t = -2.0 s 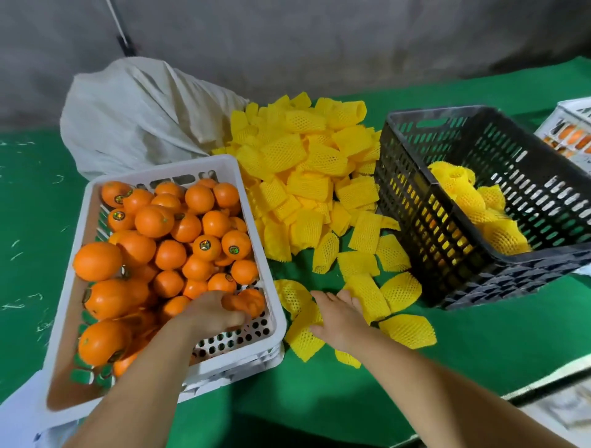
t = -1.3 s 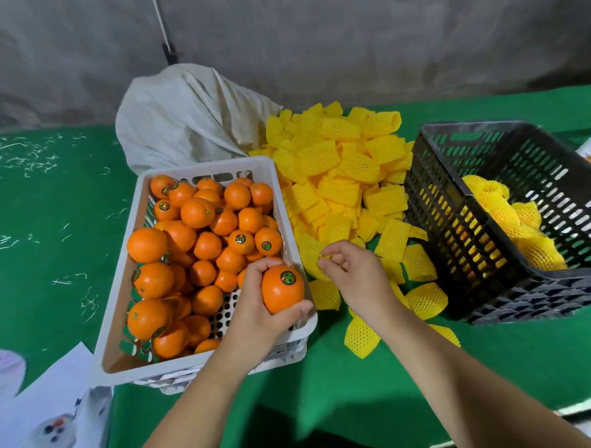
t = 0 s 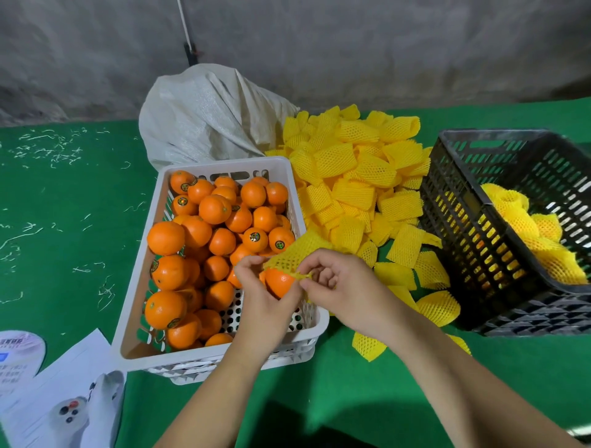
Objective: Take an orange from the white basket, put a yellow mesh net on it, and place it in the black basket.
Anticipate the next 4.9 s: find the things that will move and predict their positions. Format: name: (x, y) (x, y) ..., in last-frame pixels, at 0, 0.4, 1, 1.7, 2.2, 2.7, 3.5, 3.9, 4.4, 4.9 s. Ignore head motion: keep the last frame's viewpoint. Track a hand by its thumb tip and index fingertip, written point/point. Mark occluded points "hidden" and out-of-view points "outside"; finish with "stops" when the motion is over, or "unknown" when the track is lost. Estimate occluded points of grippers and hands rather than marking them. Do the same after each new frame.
orange: (281, 280) (276, 279) (264, 274) (313, 262) (291, 274) (309, 261) (516, 205) (511, 200) hidden hidden
yellow mesh net: (297, 254) (276, 251) (267, 255) (310, 252) (289, 264) (308, 259) (513, 198) (511, 196) hidden hidden
yellow mesh net: (402, 298) (402, 298) (402, 298) (402, 298) (402, 298) (402, 298) (402, 298) (402, 298) (396, 308) (343, 285)
left hand: (304, 281)/(271, 258) (272, 268)/(272, 249) (258, 256)/(261, 244) (283, 270)/(287, 256) (270, 259)/(272, 269) (274, 257)/(274, 250) (312, 271)/(318, 264) unknown
right hand: (300, 282)/(298, 276) (290, 287)/(292, 246) (281, 298)/(285, 283) (296, 275)/(328, 234) (285, 298)/(297, 249) (291, 261)/(301, 229) (495, 210)/(539, 186) (470, 234)/(489, 193) (365, 329)/(376, 304) (344, 282)/(351, 271)

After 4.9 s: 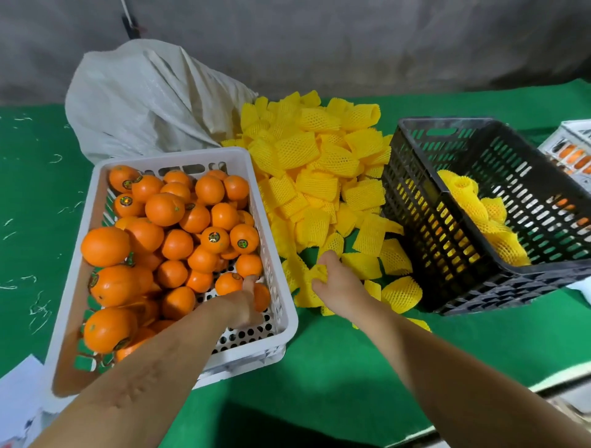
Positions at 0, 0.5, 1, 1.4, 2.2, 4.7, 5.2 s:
orange: (258, 297) (255, 310) (229, 262) (258, 281) (252, 279) (480, 186) (465, 181)
yellow mesh net: (311, 282) (296, 271) (291, 270) (286, 249) (262, 254) (477, 183) (464, 177)
left hand: (261, 318)/(254, 272) (261, 325)/(251, 295) (232, 253)/(237, 259) (265, 290)/(264, 262) (271, 275)/(240, 264) (187, 337)/(193, 317) unknown
right hand: (312, 278)/(319, 267) (315, 256)/(289, 254) (287, 271)/(279, 256) (284, 256)/(292, 252) (265, 278)/(267, 276) (458, 197)/(484, 166) (420, 212)/(444, 173)

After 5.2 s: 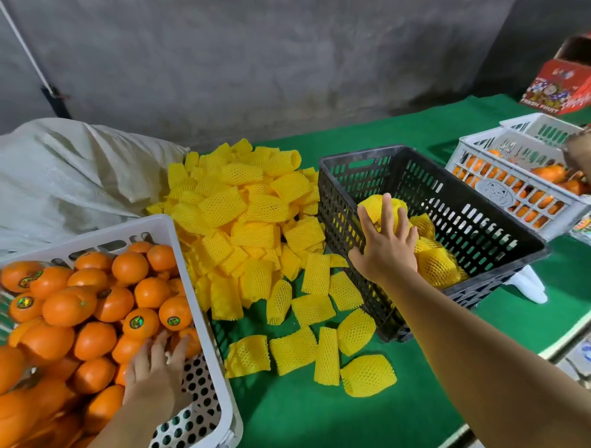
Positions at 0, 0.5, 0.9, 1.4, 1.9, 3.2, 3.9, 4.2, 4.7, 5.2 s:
orange: (170, 361) (178, 349) (155, 361) (188, 378) (197, 385) (206, 398) (161, 377) (151, 379) (148, 377) (165, 361)
yellow mesh net: (327, 356) (327, 356) (327, 356) (306, 445) (262, 377) (194, 347) (167, 365) (136, 360) (142, 357) (149, 351)
right hand: (351, 248)/(363, 208) (321, 342)/(325, 323) (322, 375)/(337, 354) (311, 400)/(315, 376) (297, 329)/(297, 331) (221, 333)/(225, 318) (174, 387)/(178, 373) (171, 387)/(161, 352) (182, 384)/(180, 376) (155, 389)/(175, 316)

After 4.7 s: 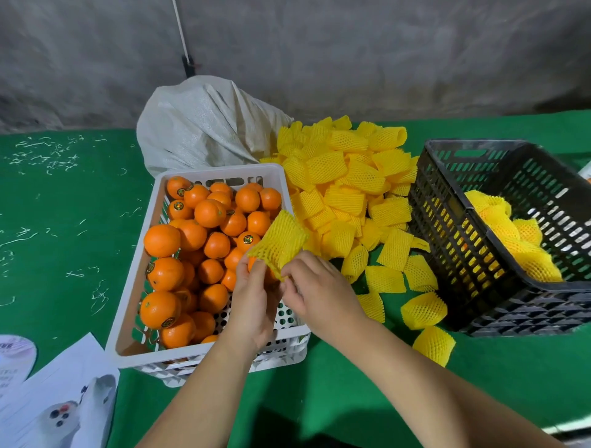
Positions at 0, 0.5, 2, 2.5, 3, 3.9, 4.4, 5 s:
orange: (268, 268) (282, 260) (296, 258) (309, 261) (288, 256) (458, 194) (502, 204) hidden
yellow mesh net: (279, 243) (287, 242) (295, 250) (306, 258) (287, 254) (456, 192) (501, 200) hidden
orange: (253, 285) (253, 285) (253, 285) (253, 285) (253, 285) (253, 285) (257, 282) (261, 277)
left hand: (268, 257)/(270, 246) (264, 250)/(275, 244) (276, 264)/(282, 262) (276, 267)/(287, 258) (270, 245)/(290, 243) unknown
right hand: (290, 281)/(289, 275) (274, 275)/(292, 232) (292, 276)/(303, 235) (296, 277)/(309, 240) (292, 270)/(297, 226) (433, 202)/(474, 171) (463, 237)/(503, 194) (352, 315)/(344, 300)

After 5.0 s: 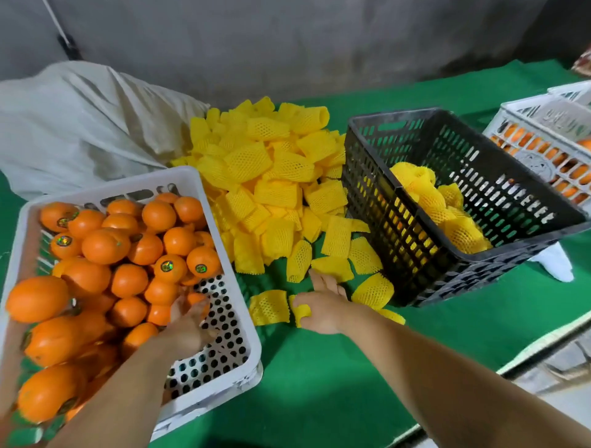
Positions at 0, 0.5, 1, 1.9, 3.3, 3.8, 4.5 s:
orange: (196, 303) (219, 319) (213, 323) (210, 312) (133, 335) (177, 305) (203, 294)
yellow mesh net: (269, 307) (263, 297) (262, 295) (257, 278) (151, 293) (175, 275) (209, 277)
left hand: (217, 331)/(205, 298) (223, 321)/(206, 298) (208, 334)/(208, 302) (237, 321)/(201, 274) (147, 313)/(135, 298) (209, 303)/(176, 272) (183, 298)/(190, 271)
right hand: (303, 320)/(293, 305) (274, 309)/(271, 304) (271, 300)/(265, 273) (261, 263)/(274, 263) (207, 315)/(203, 309) (216, 280)/(209, 265) (191, 318)/(221, 256)

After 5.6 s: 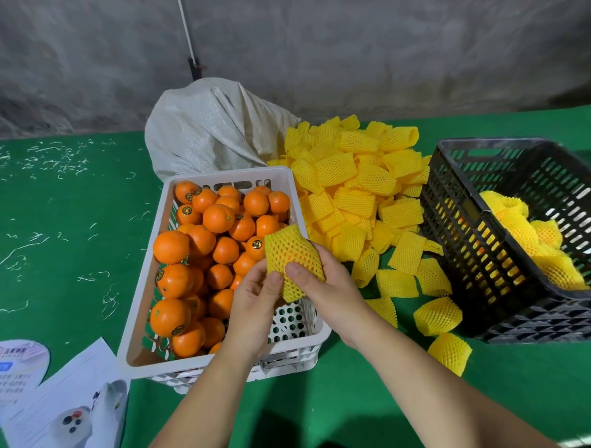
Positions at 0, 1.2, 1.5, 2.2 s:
orange: (294, 261) (550, 237) hidden hidden
yellow mesh net: (294, 260) (545, 228) hidden hidden
orange: (245, 265) (253, 267) (254, 267) (268, 278)
left hand: (287, 269)/(285, 256) (261, 285)/(260, 262) (253, 287)/(259, 267) (286, 286)/(263, 263)
right hand: (287, 266)/(295, 234) (476, 228)/(504, 187) (440, 253)/(447, 216) (386, 330)/(385, 321)

